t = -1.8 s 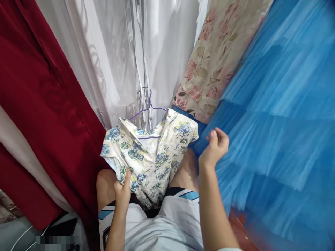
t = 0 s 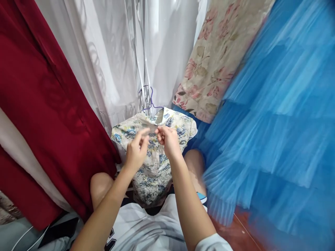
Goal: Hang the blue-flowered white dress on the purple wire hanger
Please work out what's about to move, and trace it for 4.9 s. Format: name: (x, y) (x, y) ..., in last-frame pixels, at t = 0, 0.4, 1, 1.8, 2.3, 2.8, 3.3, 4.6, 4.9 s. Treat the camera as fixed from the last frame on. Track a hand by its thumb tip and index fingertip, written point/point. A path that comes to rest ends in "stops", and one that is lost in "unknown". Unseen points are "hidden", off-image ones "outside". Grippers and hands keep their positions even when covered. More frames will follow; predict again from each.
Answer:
blue-flowered white dress: (153, 153) (153, 149) (163, 151) (172, 175) (151, 166) (148, 154) (153, 146) (139, 150) (138, 153)
purple wire hanger: (152, 111) (152, 111) (152, 111) (152, 111) (152, 111) (152, 111) (152, 111) (146, 112) (143, 112)
left hand: (151, 143)/(154, 136) (138, 113)/(139, 113) (141, 148)/(141, 149) (162, 162)/(166, 163) (121, 154)/(118, 150) (130, 126)/(129, 126) (125, 122)/(120, 120) (107, 123)/(112, 122) (108, 125)/(111, 124)
right hand: (160, 126)/(157, 131) (156, 133)/(155, 140) (174, 148)/(170, 149) (169, 157)/(166, 154) (171, 146)/(169, 140) (167, 133)/(165, 134) (179, 123)/(182, 125) (176, 138)/(168, 135) (179, 144)/(172, 141)

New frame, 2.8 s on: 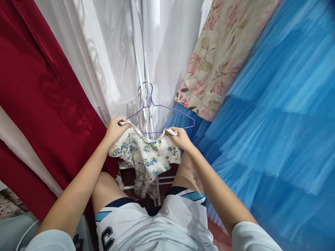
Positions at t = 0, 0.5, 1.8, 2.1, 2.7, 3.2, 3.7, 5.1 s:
blue-flowered white dress: (148, 155) (152, 147) (138, 151) (138, 153) (150, 153) (152, 153) (144, 143) hidden
purple wire hanger: (153, 116) (153, 116) (143, 111) (140, 111) (147, 110) (150, 108) (155, 86) hidden
left hand: (129, 126)/(128, 126) (123, 122)/(119, 120) (105, 123)/(111, 122) (106, 125)/(110, 124) (112, 129)/(115, 127) (116, 151)/(116, 147) (90, 104)/(94, 104) unknown
right hand: (168, 133)/(166, 133) (180, 122)/(184, 125) (177, 139)/(169, 134) (180, 145)/(173, 141) unknown

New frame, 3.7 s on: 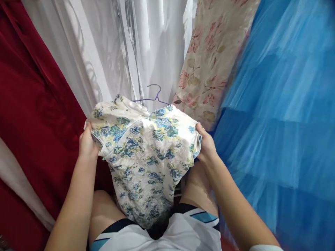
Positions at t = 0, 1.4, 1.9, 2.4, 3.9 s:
blue-flowered white dress: (146, 157) hidden hidden (141, 169) (147, 165)
purple wire hanger: (155, 102) hidden hidden (143, 128) (141, 129)
right hand: (197, 122)/(187, 123) outside/(154, 199) (172, 212)/(163, 206) (153, 174)/(155, 174) (147, 144)/(146, 146)

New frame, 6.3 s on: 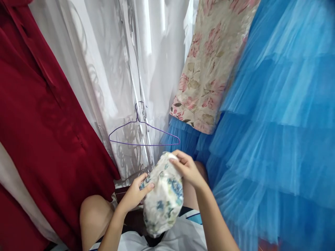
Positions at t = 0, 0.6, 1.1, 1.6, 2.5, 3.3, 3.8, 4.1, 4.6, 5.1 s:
blue-flowered white dress: (163, 192) (154, 168) (154, 176) (144, 158) (149, 164) (95, 231) (148, 168) (153, 175) (151, 173) (151, 168)
purple wire hanger: (141, 132) (141, 132) (141, 132) (141, 132) (125, 123) (108, 175) (144, 120) (146, 129) (146, 131) (150, 130)
left hand: (152, 183)/(153, 179) (142, 167)/(145, 165) (127, 180)/(127, 179) (110, 137)/(110, 128) (116, 122)/(115, 128) (127, 138)/(138, 139) (127, 163)/(126, 157) (135, 174)/(129, 168) (136, 180)/(130, 174) (153, 185)/(146, 179)
right hand: (172, 160)/(171, 162) (156, 129)/(160, 137) (162, 133)/(170, 138) (166, 133)/(170, 137) (160, 117)/(165, 127) (172, 152)/(172, 161) (183, 126)/(181, 129) (188, 127)/(185, 131) (181, 169)/(179, 173) (161, 178)/(163, 183)

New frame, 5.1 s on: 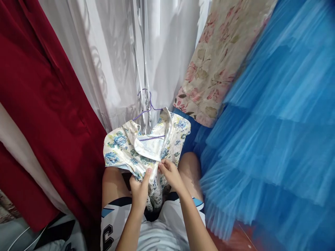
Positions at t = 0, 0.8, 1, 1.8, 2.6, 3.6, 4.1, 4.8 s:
blue-flowered white dress: (149, 155) (152, 151) (157, 150) (149, 149) (148, 146) (153, 187) (149, 172) (138, 160)
left hand: (149, 169)/(144, 163) (158, 171)/(155, 164) (158, 169)/(160, 170) (154, 171)/(155, 172) (108, 116)/(110, 117) (155, 157)/(158, 158) (128, 178)/(131, 179) (130, 129)/(126, 129)
right hand: (158, 164)/(159, 168) (160, 165)/(162, 174) (157, 161)/(158, 169) (155, 113)/(154, 117) (147, 137)/(151, 141) unknown

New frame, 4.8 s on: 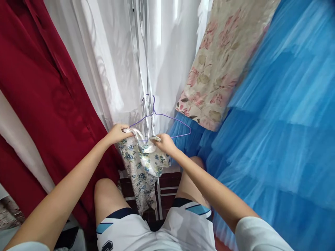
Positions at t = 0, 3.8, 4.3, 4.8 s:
right hand: (154, 140)/(155, 143) (179, 197)/(167, 207) (170, 191)/(160, 198) (154, 167)/(158, 172)

